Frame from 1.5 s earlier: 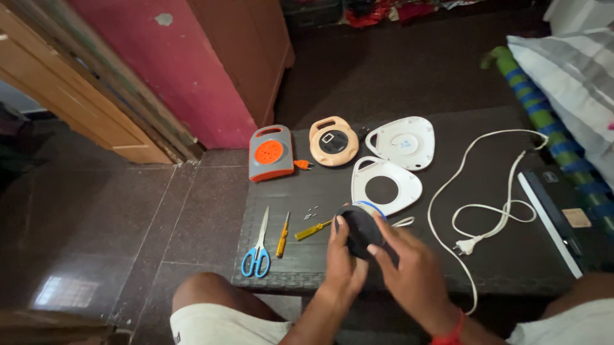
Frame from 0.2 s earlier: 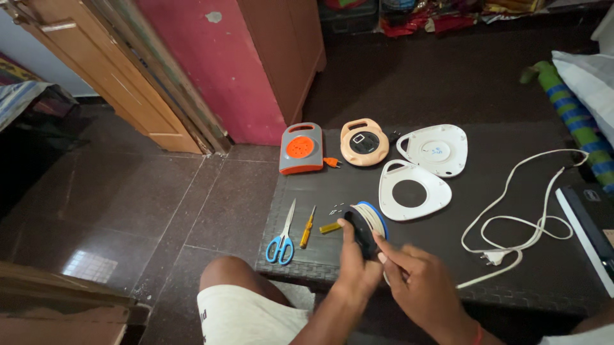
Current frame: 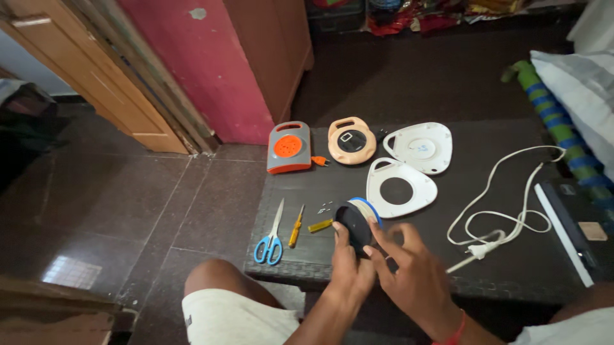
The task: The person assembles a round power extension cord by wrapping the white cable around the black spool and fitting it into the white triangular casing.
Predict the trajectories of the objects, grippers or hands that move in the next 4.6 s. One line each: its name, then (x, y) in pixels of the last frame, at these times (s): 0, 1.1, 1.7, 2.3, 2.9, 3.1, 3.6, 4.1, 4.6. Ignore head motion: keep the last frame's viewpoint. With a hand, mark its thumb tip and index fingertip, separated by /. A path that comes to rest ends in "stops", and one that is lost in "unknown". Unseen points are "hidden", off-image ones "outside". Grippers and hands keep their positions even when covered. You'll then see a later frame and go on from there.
black and blue cable spool: (357, 224) (398, 210) (357, 234) (359, 237) (360, 236) (366, 235) (377, 232) (376, 239) (372, 235)
white power cable with plug: (501, 215) (505, 216) (493, 214) (479, 216) (483, 216) (488, 215) (495, 213) (499, 214) (504, 214)
left hand: (336, 226)/(353, 217) (372, 221)/(369, 198) (348, 230)/(348, 212) (350, 228)/(350, 216) (350, 226)/(352, 215) (355, 238)/(355, 209) (365, 224)/(361, 209) (370, 224)/(373, 208) (360, 225)/(360, 209)
right hand: (369, 251)/(370, 223) (424, 218)/(422, 198) (377, 257)/(361, 233) (378, 261)/(365, 240) (381, 262)/(368, 239) (387, 257)/(377, 236) (400, 242)/(398, 228) (403, 249)/(397, 235) (376, 263)/(382, 213)

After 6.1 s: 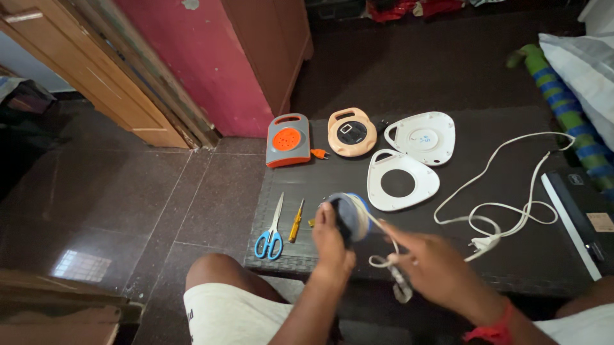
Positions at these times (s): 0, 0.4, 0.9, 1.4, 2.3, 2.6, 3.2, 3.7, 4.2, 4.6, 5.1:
black and blue cable spool: (347, 218) (264, 205) (333, 215) (352, 232) (360, 229) (377, 233) (363, 233) (350, 225) (349, 226) (371, 219) (372, 236)
white power cable with plug: (493, 204) (464, 178) (508, 213) (487, 207) (490, 207) (499, 209) (495, 211) (492, 206) (487, 208) (489, 207) (499, 209)
left hand: (324, 204)/(334, 199) (239, 197)/(248, 189) (315, 192)/(323, 189) (342, 206)/(350, 203) (335, 223)/(357, 214) (367, 215)/(355, 197) (354, 207)/(362, 204) (326, 214)/(357, 210) (324, 212)/(346, 207) (352, 215)/(355, 208) (370, 217)/(371, 205)
right hand: (391, 255)/(380, 215) (517, 180)/(503, 178) (451, 204)/(444, 184) (390, 235)/(381, 214) (356, 254)/(369, 203) (390, 230)/(384, 199) (375, 243)/(378, 209) (352, 254)/(365, 203) (367, 247)/(362, 215) (383, 225)/(390, 194) (395, 226)/(386, 211)

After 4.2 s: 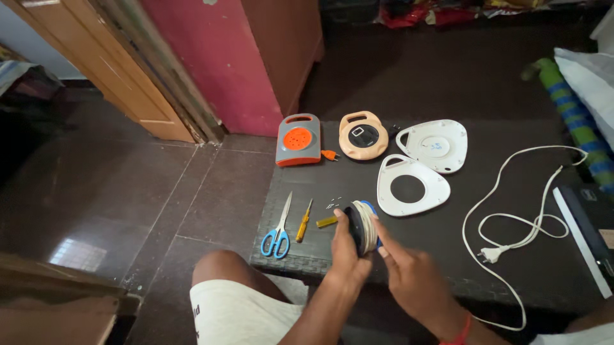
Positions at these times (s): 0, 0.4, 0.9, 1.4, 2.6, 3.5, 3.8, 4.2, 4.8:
black and blue cable spool: (361, 227) (384, 221) (385, 238) (380, 234) (373, 230) (394, 216) (391, 254) (385, 246) (368, 231)
white power cable with plug: (508, 216) (510, 216) (520, 217) stops
left hand: (335, 213)/(357, 208) (364, 216)/(367, 209) (384, 219)/(385, 207) (363, 206)/(369, 201) (355, 205)/(365, 203) (375, 222)/(377, 205) (403, 245)/(403, 224) (380, 219)/(383, 210) (336, 227)/(353, 218)
right hand: (381, 250)/(376, 217) (398, 229)/(406, 197) (409, 230)/(401, 214) (405, 238)/(396, 215) (398, 255)/(401, 219) (410, 227)/(416, 194) (405, 257)/(390, 226) (403, 246)/(400, 226) (372, 253)/(398, 209)

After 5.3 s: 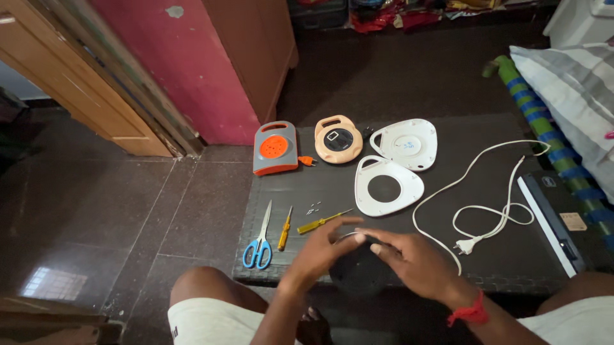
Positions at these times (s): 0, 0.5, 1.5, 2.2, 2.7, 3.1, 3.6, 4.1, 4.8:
black and blue cable spool: (361, 265) (353, 246) (363, 231) (363, 254) (367, 266) (367, 265) (348, 240) (366, 248) (353, 239)
white power cable with plug: (484, 208) (485, 210) (495, 212) (487, 209) (488, 212) (487, 211) (491, 213) stops
left hand: (360, 235)/(360, 223) (342, 215)/(350, 217) (346, 241)/(374, 236) (379, 252)/(373, 216) (381, 258)/(376, 223) (379, 252)/(372, 226) (320, 212)/(330, 222) (372, 237)/(370, 215) (351, 221)/(346, 206)
right hand: (372, 249)/(361, 229) (371, 236)/(371, 215) (364, 250)/(378, 206) (370, 255)/(363, 224) (385, 237)/(381, 230) (384, 243)/(375, 228) (353, 257)/(363, 204) (373, 244)/(368, 215) (389, 245)/(375, 213)

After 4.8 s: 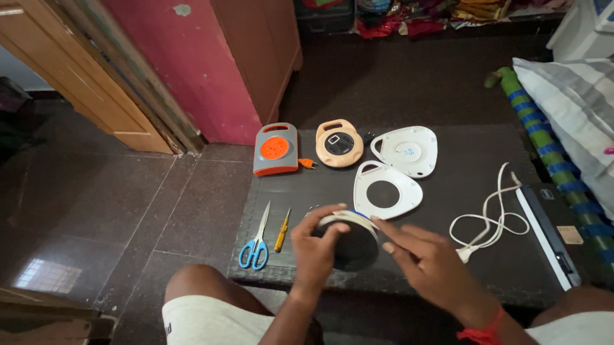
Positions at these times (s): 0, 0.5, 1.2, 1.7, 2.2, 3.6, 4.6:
black and blue cable spool: (349, 241) (349, 241) (356, 240) (357, 243) (369, 248) (300, 212) (303, 218)
white power cable with plug: (489, 220) (481, 221) (474, 222) (440, 230) (441, 229) (407, 219) (461, 170)
left hand: (347, 224)/(343, 208) (322, 223)/(332, 218) (349, 219)/(352, 209) (329, 222)/(338, 222) (368, 224)/(365, 213) (273, 193)/(282, 181) (282, 193)/(297, 186)
right hand: (385, 249)/(372, 216) (360, 253)/(365, 211) (370, 246)/(368, 212) (367, 244)/(363, 210) (371, 236)/(365, 210) (407, 224)/(402, 218) (465, 204)/(476, 224)

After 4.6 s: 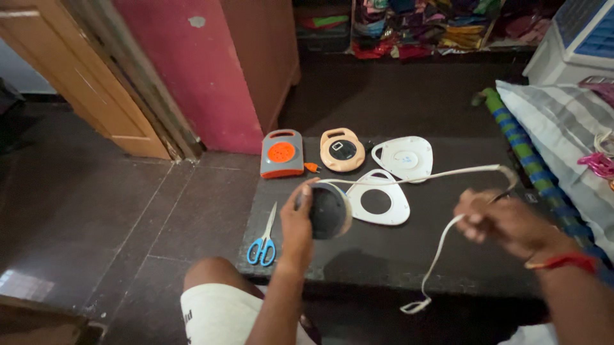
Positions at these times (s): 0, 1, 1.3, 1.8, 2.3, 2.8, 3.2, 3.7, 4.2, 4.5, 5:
black and blue cable spool: (324, 211) (358, 241) (364, 240) (398, 248) (391, 239) (346, 221) (367, 218) (379, 228) (370, 217) (384, 220) (367, 219)
white power cable with plug: (465, 172) (458, 187) (471, 184) (486, 179) (486, 184) (479, 183) (476, 197) (477, 197) (471, 187) (469, 191) (459, 206)
left hand: (307, 187)/(318, 182) (353, 220)/(355, 209) (363, 226)/(363, 213) (400, 244)/(400, 219) (388, 232)/(389, 209) (320, 209)/(335, 203) (347, 224)/(359, 215) (381, 222)/(376, 216) (340, 208)/(359, 204) (377, 216)/(379, 212) (352, 205)/(358, 201)
right hand: (469, 201)/(480, 219) (473, 243)/(465, 201) (470, 255)/(465, 223) (411, 233)/(403, 222) (411, 231)/(397, 214) (384, 243)/(375, 224) (371, 244)/(393, 204) (395, 223)/(385, 200) (385, 224)/(389, 194) (400, 217)/(393, 191) (392, 228)/(390, 201)

